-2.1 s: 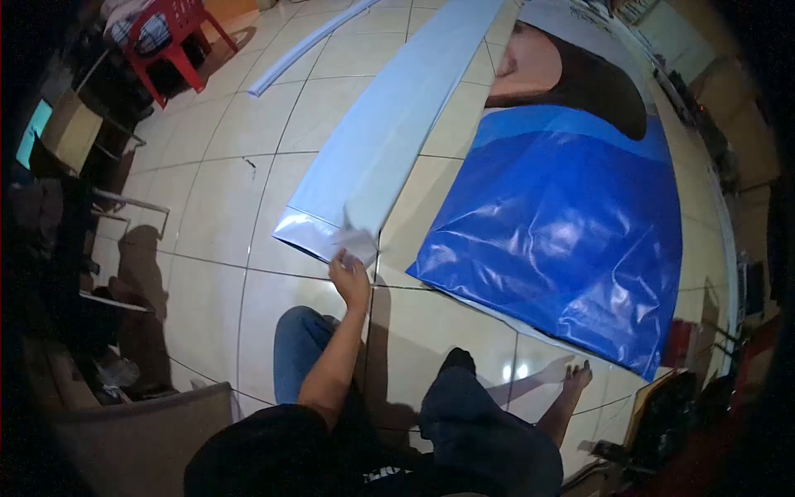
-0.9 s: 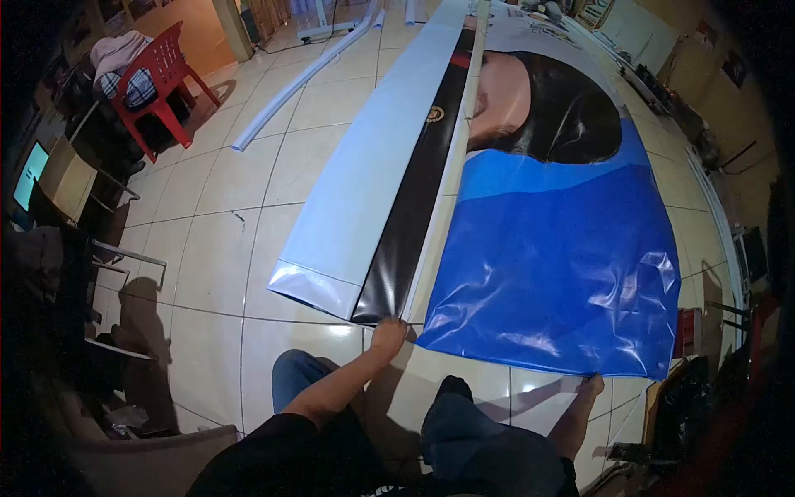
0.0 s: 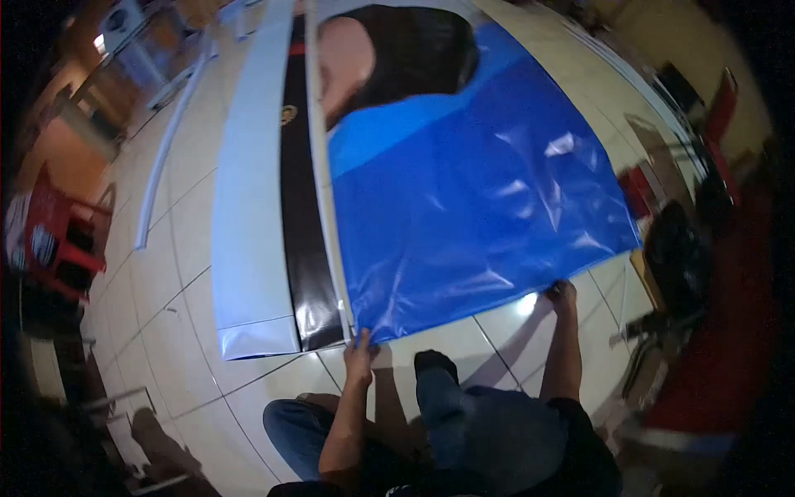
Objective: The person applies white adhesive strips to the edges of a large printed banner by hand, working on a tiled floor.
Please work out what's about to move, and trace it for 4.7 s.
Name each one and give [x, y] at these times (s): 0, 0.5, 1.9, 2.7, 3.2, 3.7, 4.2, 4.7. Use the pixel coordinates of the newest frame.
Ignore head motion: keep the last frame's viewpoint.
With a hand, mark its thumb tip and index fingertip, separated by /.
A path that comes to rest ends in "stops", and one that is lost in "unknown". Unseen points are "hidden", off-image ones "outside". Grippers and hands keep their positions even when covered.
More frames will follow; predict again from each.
large blue and white portrait banner: [416, 106] [410, 121] [394, 135] [421, 103] [390, 110] [381, 114] [391, 112] [403, 119]
long folded white-backed banner: [267, 162] [267, 162] [235, 228] [233, 202] [228, 197] [242, 172] stops
left hand: [365, 330]/[370, 332] [359, 322]/[356, 323] [321, 343]/[312, 323] [344, 346]/[344, 340] [349, 348]/[349, 344] [297, 340]/[308, 333] [281, 326]/[285, 323] [236, 315]/[242, 310]
right hand: [559, 276]/[554, 276] [549, 279]/[542, 276] [414, 303]/[410, 297] [526, 227]/[517, 218] [398, 301]/[389, 291] [383, 341]/[375, 337] [507, 287]/[504, 282] [544, 286]/[543, 281]

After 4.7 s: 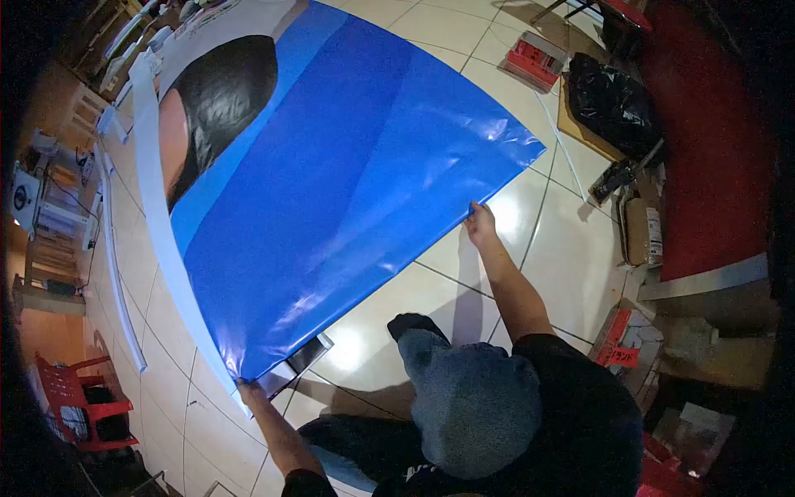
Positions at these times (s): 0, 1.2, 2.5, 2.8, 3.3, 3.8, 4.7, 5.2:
large blue and white portrait banner: [267, 130] [225, 142] [231, 140] [237, 144] [249, 180] [260, 171] [241, 145] [238, 146]
long folded white-backed banner: [152, 199] [152, 199] [152, 273] [155, 281] [188, 331] [187, 321] [159, 280] [154, 276]
left hand: [235, 375]/[238, 367] [232, 383]/[235, 382] [283, 358]/[286, 361] [298, 359]/[299, 366] [295, 366]/[293, 370] [304, 362]/[301, 366] [310, 353]/[309, 350] [309, 356]/[305, 354]
right hand: [472, 201]/[470, 196] [525, 166]/[517, 169] [464, 194]/[458, 197] [464, 200]/[456, 202] [455, 215]/[451, 212] [464, 208]/[460, 206] [457, 219]/[456, 224] [455, 226]/[451, 224]

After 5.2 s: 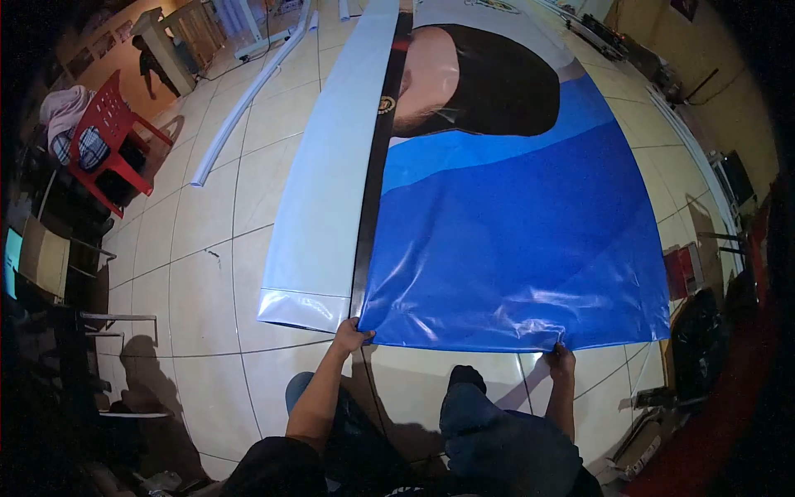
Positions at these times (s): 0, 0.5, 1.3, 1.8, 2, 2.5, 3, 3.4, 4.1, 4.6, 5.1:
large blue and white portrait banner: [484, 137] [515, 149] [513, 154] [496, 133] [491, 124] [455, 113] stops
long folded white-backed banner: [338, 149] [351, 141] [364, 122] [346, 137] [359, 54] stops
left hand: [374, 333]/[371, 328] [371, 328]/[370, 328] [341, 327]/[337, 329] [334, 326]/[334, 326] [337, 323]/[323, 307] [382, 322]/[361, 299] [391, 302]/[384, 284] [468, 286]/[460, 264] [662, 207]/[631, 210] outside outside
right hand: [559, 342]/[557, 338] [556, 345]/[555, 340] [584, 342]/[585, 341] [614, 337]/[610, 333] [617, 328]/[631, 329] [569, 337]/[588, 323] [540, 318]/[553, 299] [508, 313]/[514, 294] [678, 405]/[669, 409] [746, 375]/[731, 380] [730, 113]/[726, 118]

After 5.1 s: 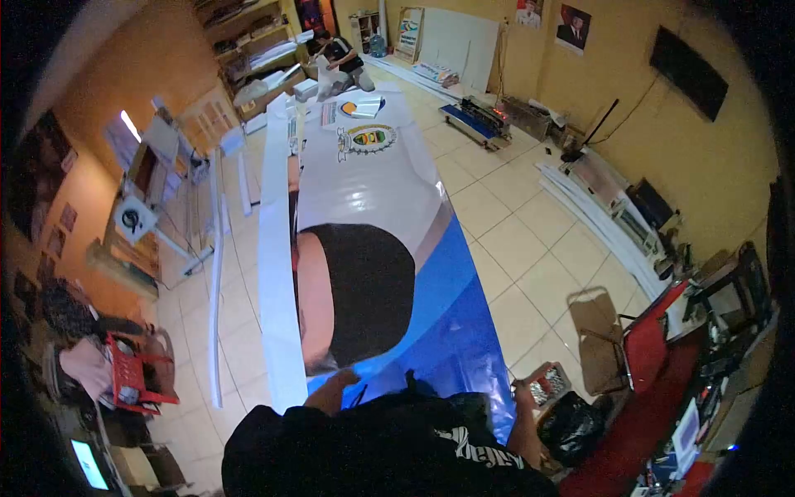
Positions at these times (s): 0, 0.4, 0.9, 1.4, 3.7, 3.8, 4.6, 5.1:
short white vinyl sheet: [363, 109] [363, 109] [363, 109] [363, 109] [372, 129] [370, 133] [418, 133] [412, 129]
left hand: [365, 376]/[361, 372] [444, 224]/[441, 226] [453, 277]/[446, 281] [483, 84]/[478, 84] [402, 135]/[403, 139] [394, 132]/[394, 137] [432, 134]/[432, 139] [414, 127]/[416, 132]
right hand: [517, 379]/[515, 377] [560, 330]/[554, 334] [579, 248]/[577, 254] [558, 174]/[557, 177] [376, 126]/[376, 129] [378, 128]/[377, 130] [413, 118]/[414, 120] [405, 120]/[406, 123]

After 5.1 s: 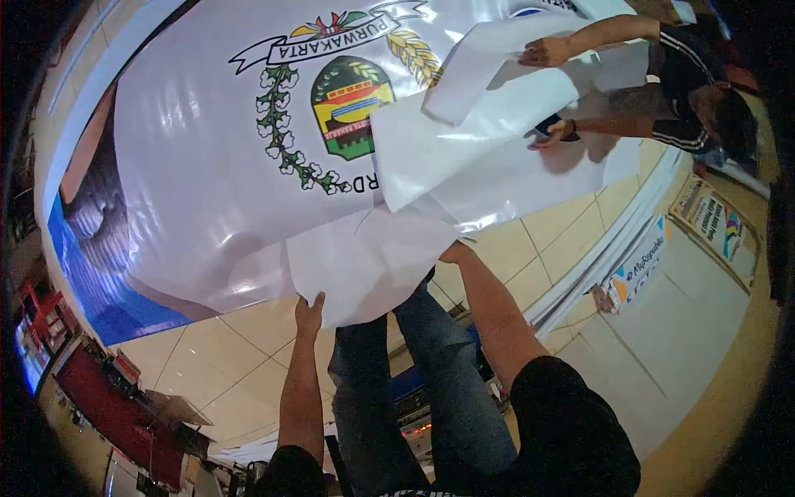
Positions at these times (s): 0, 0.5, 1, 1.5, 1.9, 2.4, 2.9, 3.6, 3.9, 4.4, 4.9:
short white vinyl sheet: [366, 261] [362, 266] [316, 264] [317, 277] [328, 289] [317, 259] [330, 247] [351, 280] [310, 286] [178, 278] [117, 222]
long white vinyl strip: [453, 143] [453, 143] [354, 176] [387, 146] [375, 144] [351, 153] [364, 154] [353, 198] [318, 229] [262, 234] [207, 263]
creased white vinyl strip: [497, 62] [497, 62] [353, 141] [367, 108] [372, 93] [365, 98] stops
left hand: [321, 292]/[312, 290] [300, 310]/[293, 301] [289, 302]/[275, 299] [277, 315]/[263, 306] [276, 309]/[269, 306] [280, 247]/[251, 234] [279, 197]/[272, 183] [306, 266]/[280, 257] [267, 258]/[266, 248] [135, 296]/[125, 288] [138, 268]/[127, 268]
right hand: [430, 227]/[433, 225] [489, 173]/[479, 181] [355, 153]/[388, 171] [392, 123]/[425, 125] [367, 121]/[416, 117] [322, 181]/[300, 148] [318, 183]/[297, 159] [349, 238]/[333, 230] [337, 255]/[316, 246] [256, 274]/[237, 253] [201, 297]/[190, 290]

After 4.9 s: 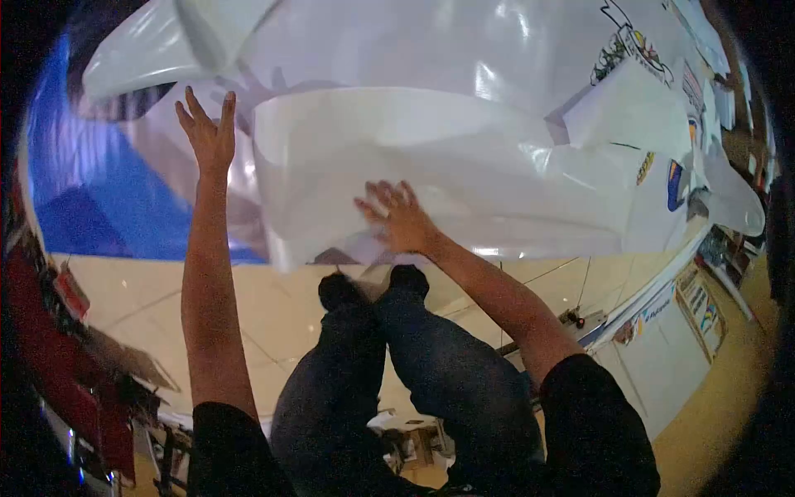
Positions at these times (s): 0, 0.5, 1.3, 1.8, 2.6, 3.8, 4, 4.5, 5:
long white vinyl strip: [429, 168] [459, 169] [395, 149] [381, 151] [317, 122] [405, 172] [357, 163] [343, 154] [351, 158]
creased white vinyl strip: [627, 109] [627, 109] [609, 124] [578, 125] [497, 84] [482, 82] stops
left hand: [233, 101]/[192, 89] [321, 163]/[313, 124] [212, 203]/[204, 192] [231, 143]/[206, 143] [182, 120]/[137, 133] [204, 167]/[209, 163] [257, 191]/[258, 175] [380, 228]/[387, 212] [380, 212]/[390, 209]
right hand: [381, 225]/[362, 202] [536, 173]/[556, 170] [572, 182]/[576, 176] [459, 184]/[452, 180] [450, 162]/[476, 111] [570, 249]/[566, 249] [560, 245]/[558, 241] [559, 230]/[554, 225] [504, 256]/[494, 247]

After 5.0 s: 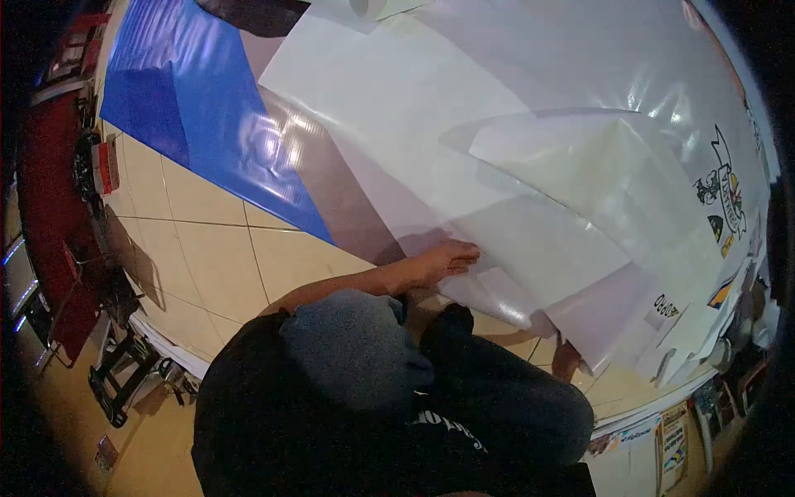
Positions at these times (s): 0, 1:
long white vinyl strip: [466, 186] [400, 133]
left hand: [471, 249]/[477, 249] [252, 117]/[261, 114]
right hand: [551, 335]/[544, 323] [573, 310]/[587, 305]

